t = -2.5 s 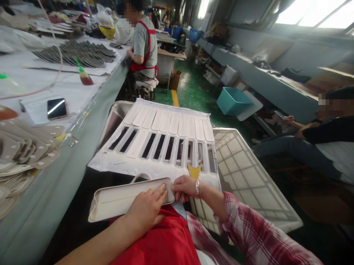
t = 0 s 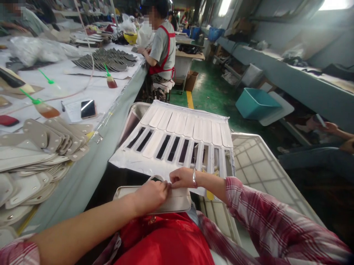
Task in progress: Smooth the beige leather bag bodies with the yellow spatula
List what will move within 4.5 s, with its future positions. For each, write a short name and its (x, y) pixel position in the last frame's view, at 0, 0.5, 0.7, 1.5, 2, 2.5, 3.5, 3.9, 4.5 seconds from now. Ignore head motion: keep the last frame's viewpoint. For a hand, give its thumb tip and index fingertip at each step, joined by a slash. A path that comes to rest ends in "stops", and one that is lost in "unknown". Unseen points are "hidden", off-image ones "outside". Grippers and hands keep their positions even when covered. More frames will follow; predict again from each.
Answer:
beige leather bag body: (154, 200) (151, 201) (150, 200) (148, 198) (154, 197) (155, 211) (150, 204) (150, 203) (148, 199)
left hand: (162, 193)/(168, 189) (146, 193)/(158, 188) (143, 192)/(153, 188) (121, 193)/(131, 190) (120, 194)/(133, 189) (131, 211)/(143, 199) (167, 210)/(168, 212) (166, 210)/(165, 211) (165, 206)/(164, 209)
right hand: (173, 188)/(175, 185) (162, 187)/(164, 184) (156, 188)/(159, 185) (133, 189)/(134, 184) (162, 186)/(165, 182) (182, 202)/(179, 198) (182, 209)/(186, 208) (180, 208)/(185, 225) (174, 204)/(168, 209)

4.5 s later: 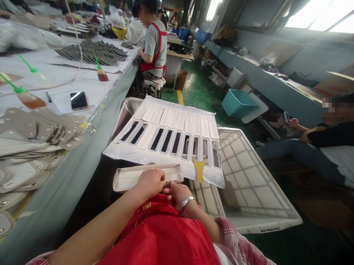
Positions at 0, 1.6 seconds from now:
left hand: (163, 181)/(162, 184) (136, 182)/(136, 184)
right hand: (170, 180)/(166, 185) (154, 176)/(149, 187)

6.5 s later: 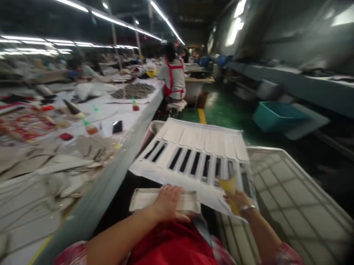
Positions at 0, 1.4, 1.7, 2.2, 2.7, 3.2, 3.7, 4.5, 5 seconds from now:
beige leather bag body: (165, 202) (168, 200) (170, 197) (172, 202) (172, 201) (172, 201) (171, 208) (176, 200) (173, 206)
yellow spatula: (230, 191) (206, 192) (206, 193) (209, 198) (209, 198) (210, 202) (215, 214) (217, 203) (213, 199)
left hand: (191, 224)/(186, 191) (193, 179)/(193, 197) (198, 181)/(194, 197) (203, 188)/(194, 201) (201, 180)/(199, 198) (203, 185)/(199, 204) (209, 199)/(203, 209) (198, 175)/(201, 191) (207, 206)/(198, 197)
right hand: (224, 191)/(225, 196) (196, 182)/(201, 187) (196, 182)/(201, 187) (197, 190)/(199, 191) (199, 187)/(203, 193) (199, 190)/(201, 193) (205, 199)/(207, 203) (207, 189)/(210, 195) (198, 190)/(201, 194)

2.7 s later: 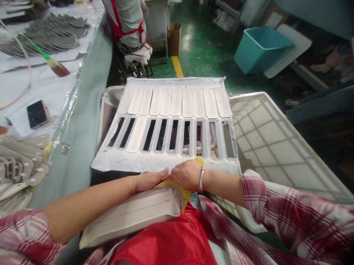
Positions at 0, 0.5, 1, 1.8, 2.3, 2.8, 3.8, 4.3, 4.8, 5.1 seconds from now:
beige leather bag body: (132, 215) (130, 218) (133, 223) (134, 216) (136, 217) (136, 217) (130, 217) (127, 217) (126, 224) (125, 229)
yellow spatula: (184, 185) (185, 189) (192, 202) (193, 190) (188, 186) (214, 178) (170, 202) (169, 175) (176, 203) (220, 193)
left hand: (170, 169)/(174, 186) (173, 177)/(173, 195) (183, 190)/(179, 197) (162, 167)/(174, 180) (181, 200)/(172, 184) (167, 191)/(172, 185) unknown
right hand: (170, 176)/(177, 178) (170, 179)/(175, 180) (179, 188)/(183, 189) (179, 178)/(186, 180) (168, 183)/(174, 181) (206, 151)/(196, 174) (163, 171)/(159, 199) (160, 155)/(161, 182) (167, 174)/(160, 200) (218, 171)/(200, 185)

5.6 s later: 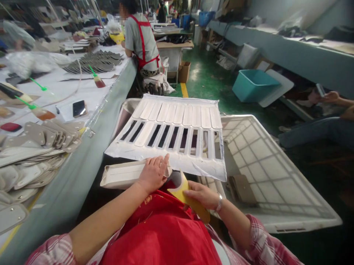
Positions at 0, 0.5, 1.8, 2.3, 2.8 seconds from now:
yellow spatula: (186, 194) (177, 179) (171, 183) stops
left hand: (168, 175)/(169, 155) (164, 173)/(170, 154) (168, 165)/(166, 153) (169, 163)/(167, 156) (175, 163)/(172, 162)
right hand: (184, 191)/(182, 189) (174, 179)/(178, 177) (168, 182)/(173, 183) unknown

